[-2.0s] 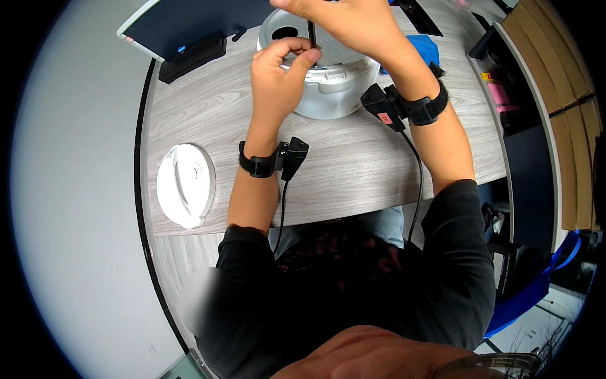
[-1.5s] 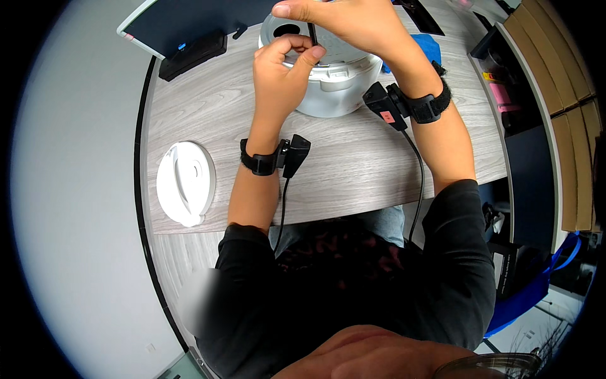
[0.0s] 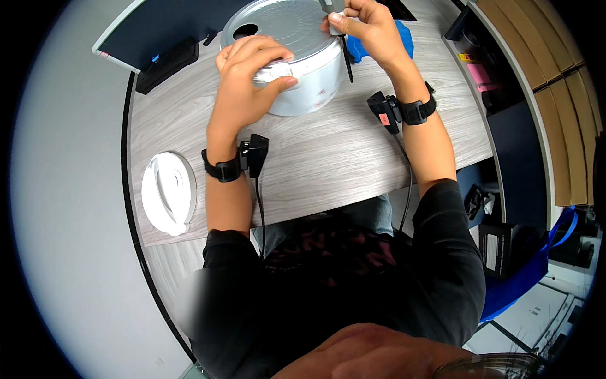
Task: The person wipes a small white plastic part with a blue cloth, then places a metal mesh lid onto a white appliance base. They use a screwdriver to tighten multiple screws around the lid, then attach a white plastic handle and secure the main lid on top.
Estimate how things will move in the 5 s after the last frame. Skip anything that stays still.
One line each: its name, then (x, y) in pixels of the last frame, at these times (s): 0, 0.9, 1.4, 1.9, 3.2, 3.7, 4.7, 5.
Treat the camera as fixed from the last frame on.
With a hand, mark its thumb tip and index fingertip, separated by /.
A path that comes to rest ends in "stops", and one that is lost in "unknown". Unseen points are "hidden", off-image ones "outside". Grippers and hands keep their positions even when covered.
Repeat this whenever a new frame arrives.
gray screwdriver with black shaft: (337, 24) (460, 94) (472, 115) (459, 105) (394, 71) (385, 69) outside outside
small metal screw: hidden hidden (424, 123) hidden (351, 117) (351, 120) (323, 30) (329, 29)
left hand: (293, 81)/(289, 60) (401, 116)/(406, 106) (423, 126)/(425, 118) (415, 120)/(415, 118) (354, 119)/(355, 106) (350, 121)/(354, 111) (321, 33)/(318, 19) (323, 31)/(321, 20)
right hand: (328, 19)/(325, 11) (456, 85)/(459, 79) (469, 106)/(470, 104) (457, 96)/(457, 93) (392, 64)/(392, 40) (385, 62)/(379, 44) outside outside

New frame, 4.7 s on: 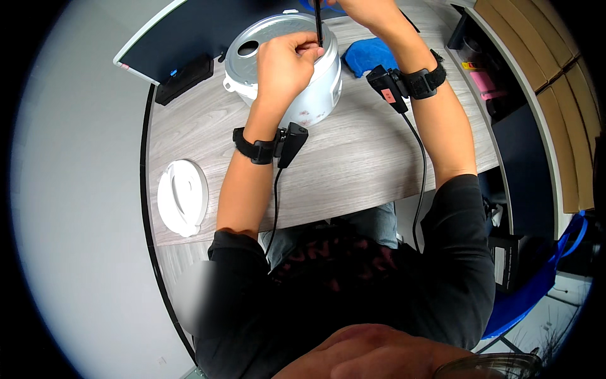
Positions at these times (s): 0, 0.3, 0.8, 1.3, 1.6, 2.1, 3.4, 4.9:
white rice cooker with metal inner lid: (287, 66) (287, 66) (287, 66) (287, 66) (287, 66) (287, 66) (287, 66) (308, 75)
gray screwdriver with black shaft: (317, 9) (324, 11) (318, 12) (320, 12) (321, 12) (318, 13) (333, 16) (347, 64)
left hand: (321, 51)/(319, 38) (323, 48)/(322, 38) (319, 46)/(318, 38) (326, 40)/(319, 38) (326, 39)/(323, 37) (325, 37)/(324, 38) (311, 34)/(302, 20) (279, 101)/(275, 78)
right hand: outside outside outside outside outside outside outside (335, 65)/(338, 58)

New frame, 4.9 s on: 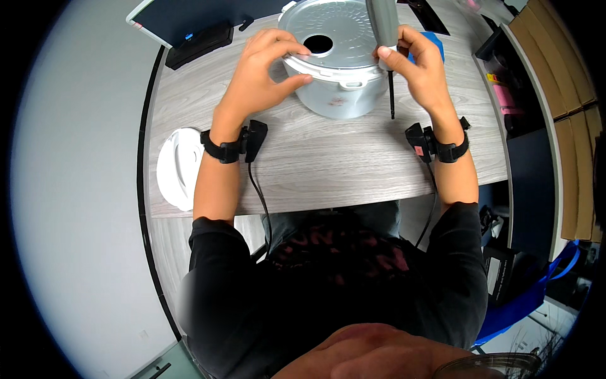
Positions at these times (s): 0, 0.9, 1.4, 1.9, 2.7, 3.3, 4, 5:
gray screwdriver with black shaft: (387, 52) (476, 98) (489, 128) (486, 125) (413, 78) (390, 77) (376, 78) (364, 7)
small metal screw: hidden hidden (445, 129) (421, 126) (365, 123) (358, 125) (354, 132) (350, 58)
left hand: (309, 78)/(309, 53) (424, 131)/(429, 115) (441, 132)/(444, 124) (438, 126)/(438, 128) (364, 125)/(363, 122) (359, 128)/(359, 118) (355, 134)/(360, 124) (351, 58)/(353, 40)
right hand: (376, 51)/(378, 44) (472, 94)/(477, 82) (488, 120)/(491, 117) (483, 119)/(485, 114) (410, 71)/(409, 49) (388, 72)/(386, 46) (370, 71)/(358, 50) outside

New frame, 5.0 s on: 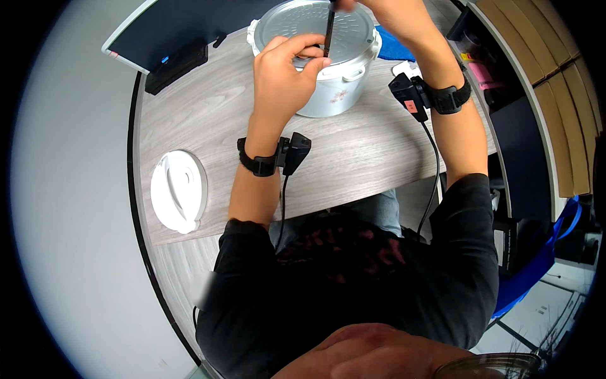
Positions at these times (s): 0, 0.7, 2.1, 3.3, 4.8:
gray screwdriver with black shaft: (332, 8) (326, 13) (314, 23) (318, 25) (344, 40)
left hand: (326, 59)/(326, 41) (320, 59)/(322, 44) (322, 52)/(320, 45) (321, 49)/(326, 45) (278, 65)/(278, 42)
right hand: outside outside (294, 6)/outside (302, 13)/outside (328, 42)/(325, 36)

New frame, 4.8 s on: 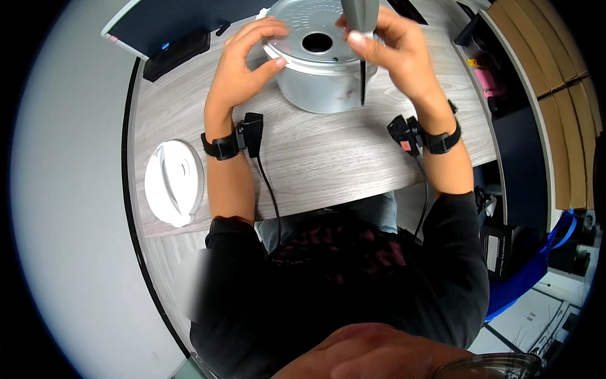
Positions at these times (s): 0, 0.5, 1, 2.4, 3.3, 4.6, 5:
gray screwdriver with black shaft: (362, 38) (370, 48) (394, 47) (465, 116) (387, 69) (364, 39) (348, 9)
small metal screw: hidden hidden hidden hidden (349, 122) (344, 100) (338, 53)
left hand: (287, 57)/(289, 33) (311, 73)/(298, 50) (346, 73)/(331, 54) (421, 104)/(423, 105) (348, 125)/(348, 115) (341, 98)/(343, 81) (333, 55)/(335, 37)
right hand: (346, 38)/(341, 32) (352, 58)/(349, 47) (381, 51)/(377, 41) (461, 110)/(457, 110) (381, 63)/(375, 56) (360, 21)/outside outside

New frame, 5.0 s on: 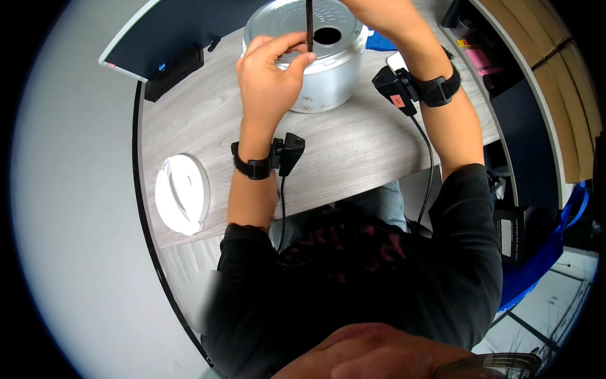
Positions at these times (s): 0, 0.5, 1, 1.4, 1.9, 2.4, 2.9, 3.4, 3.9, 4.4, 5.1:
gray screwdriver with black shaft: (309, 9) (307, 4) (303, 6) (301, 15) (297, 11) (296, 9) (299, 11) (303, 14) (321, 13) (337, 44) (339, 44)
left hand: (311, 56)/(308, 38) (313, 58)/(310, 40) (305, 50)/(307, 40) (313, 47)/(307, 43) (308, 44)/(310, 37) (306, 44)/(312, 40) (310, 45)/(315, 38) (304, 59)/(308, 34) (294, 58)/(296, 27) (266, 73)/(265, 47) (331, 81)/(307, 57)
right hand: outside outside outside outside outside outside outside outside outside (322, 55)/(323, 41) (328, 56)/(330, 39)

